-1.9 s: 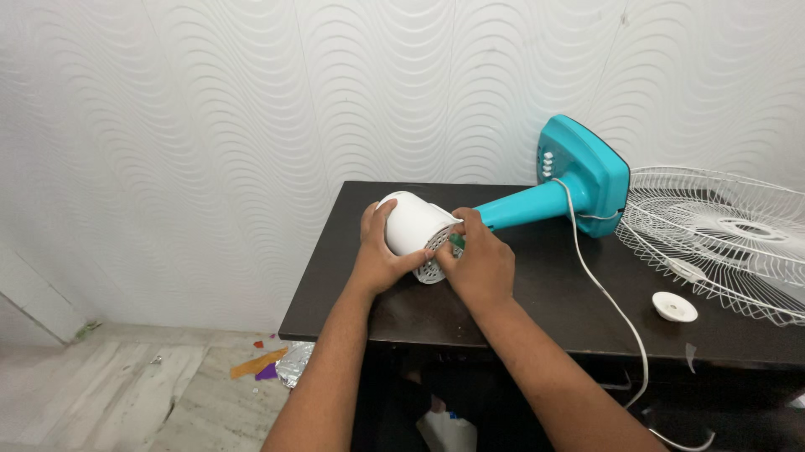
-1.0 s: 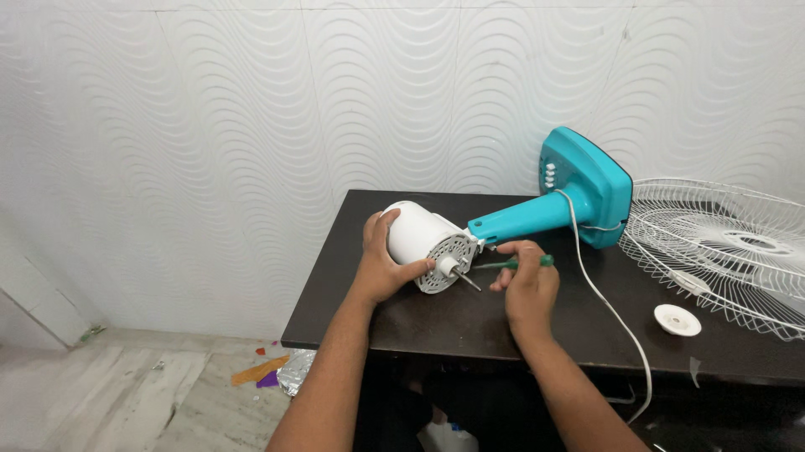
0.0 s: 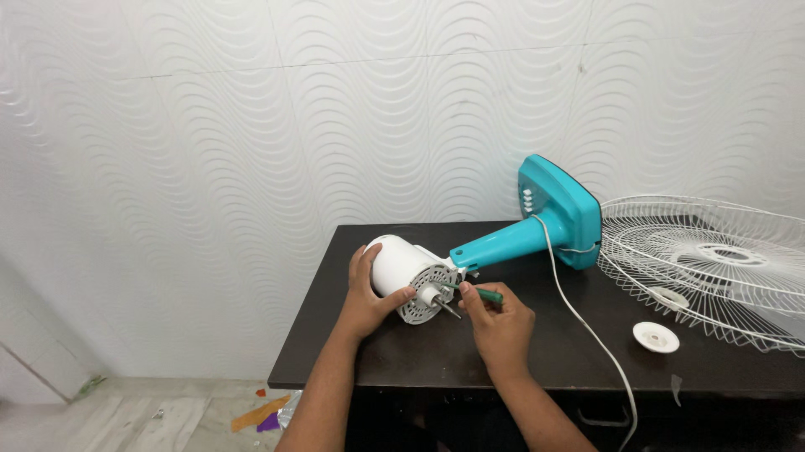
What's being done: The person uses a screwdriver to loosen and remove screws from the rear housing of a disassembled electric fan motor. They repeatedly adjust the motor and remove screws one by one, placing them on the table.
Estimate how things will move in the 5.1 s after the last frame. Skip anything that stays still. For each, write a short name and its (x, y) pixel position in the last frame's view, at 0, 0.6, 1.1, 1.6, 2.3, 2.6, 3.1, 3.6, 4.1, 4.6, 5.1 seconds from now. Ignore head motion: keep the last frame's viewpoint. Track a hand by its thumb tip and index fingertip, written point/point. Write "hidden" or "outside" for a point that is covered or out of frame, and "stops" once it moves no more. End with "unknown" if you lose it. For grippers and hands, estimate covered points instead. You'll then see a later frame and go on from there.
green-handled screwdriver: (475, 291) (475, 294) (470, 300) (475, 298) (476, 292) (474, 292) (471, 292) (470, 297) (476, 305) stops

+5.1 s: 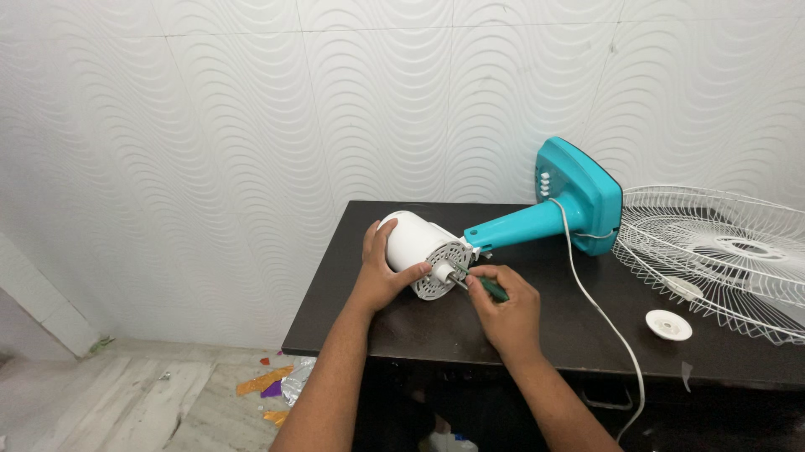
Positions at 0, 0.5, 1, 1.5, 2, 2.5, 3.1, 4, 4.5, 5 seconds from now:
green-handled screwdriver: (485, 284) (485, 284) (486, 285) (488, 281) (482, 271) (464, 218) (458, 215) (493, 267) (497, 271) (489, 277)
right hand: (470, 276)/(473, 271) (469, 279)/(472, 274) (471, 278)/(474, 270) (474, 278)/(475, 268) (470, 273)/(476, 265) (459, 222)/(459, 217) (454, 216)/(455, 193) (489, 264)/(498, 263) (492, 269)/(494, 266) (483, 276)/(488, 272)

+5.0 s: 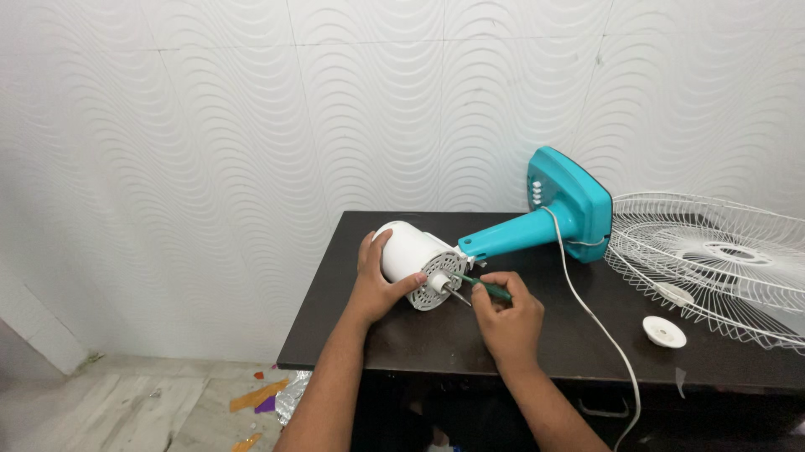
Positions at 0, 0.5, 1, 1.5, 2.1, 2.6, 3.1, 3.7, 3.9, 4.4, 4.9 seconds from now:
right hand: (479, 286)/(483, 282) (468, 288)/(470, 280) (475, 286)/(478, 280) (472, 288)/(476, 280) (473, 289)/(476, 282) (473, 291)/(475, 282) stops

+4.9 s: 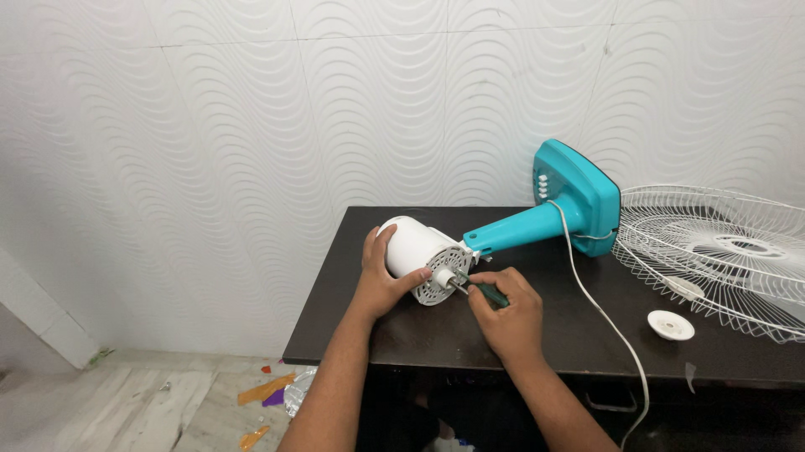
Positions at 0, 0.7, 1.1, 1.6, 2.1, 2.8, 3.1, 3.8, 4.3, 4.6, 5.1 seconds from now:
right hand: (474, 289)/(474, 279) (480, 279)/(481, 281) (445, 267)/(454, 257) (447, 266)/(456, 256) (446, 269)/(456, 253) (449, 267)/(458, 255) (445, 268)/(453, 259) (447, 266)/(452, 260) (447, 266)/(452, 261) (449, 265)/(458, 262) (446, 266)/(458, 254)

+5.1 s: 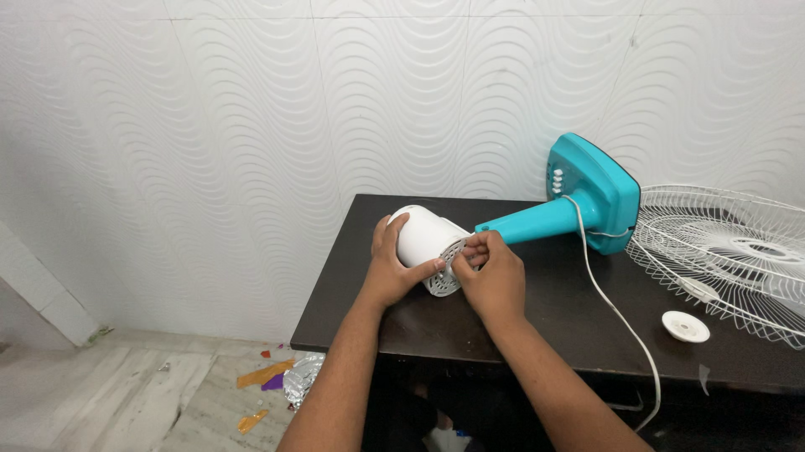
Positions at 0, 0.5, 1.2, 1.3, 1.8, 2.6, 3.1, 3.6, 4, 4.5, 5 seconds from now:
green-handled screwdriver: hidden hidden hidden hidden hidden hidden hidden hidden hidden (489, 285) (472, 264)
left hand: (441, 267)/(404, 214) (441, 266)/(403, 214) (442, 266)/(404, 213) (442, 266)/(404, 215) (439, 267)/(402, 216) (438, 267)/(402, 214) (438, 268)/(403, 214) (439, 268)/(404, 215) (437, 266)/(403, 215) (400, 247)/(390, 221) (425, 264)/(418, 258)
right hand: (457, 257)/(469, 245) (457, 257)/(475, 237) (456, 256)/(474, 233) (456, 257)/(473, 232) (463, 255)/(481, 233) (457, 256)/(466, 249) (456, 255)/(465, 245) (457, 257)/(472, 245) (488, 254)/(501, 245) (488, 294)/(502, 279) (476, 269)/(474, 258)

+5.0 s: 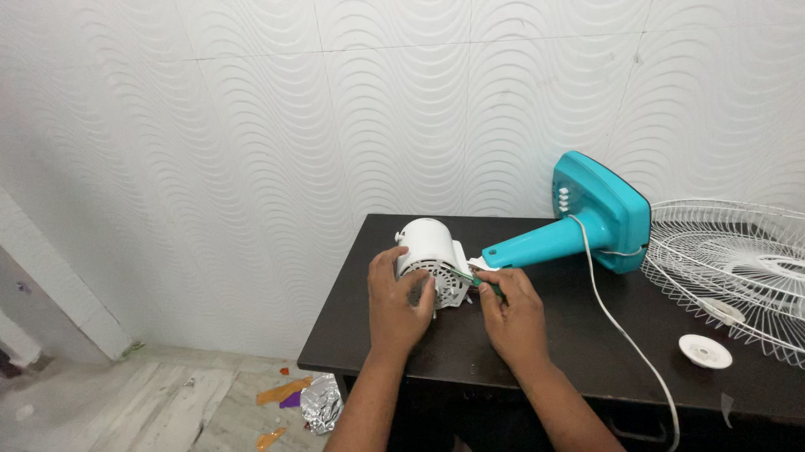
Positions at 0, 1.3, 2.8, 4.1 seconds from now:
green-handled screwdriver: (479, 282) (478, 278) (479, 270) (487, 305)
right hand: (483, 287)/(481, 276) (480, 283)/(482, 265) (481, 266)/(493, 246) (478, 304)/(495, 284)

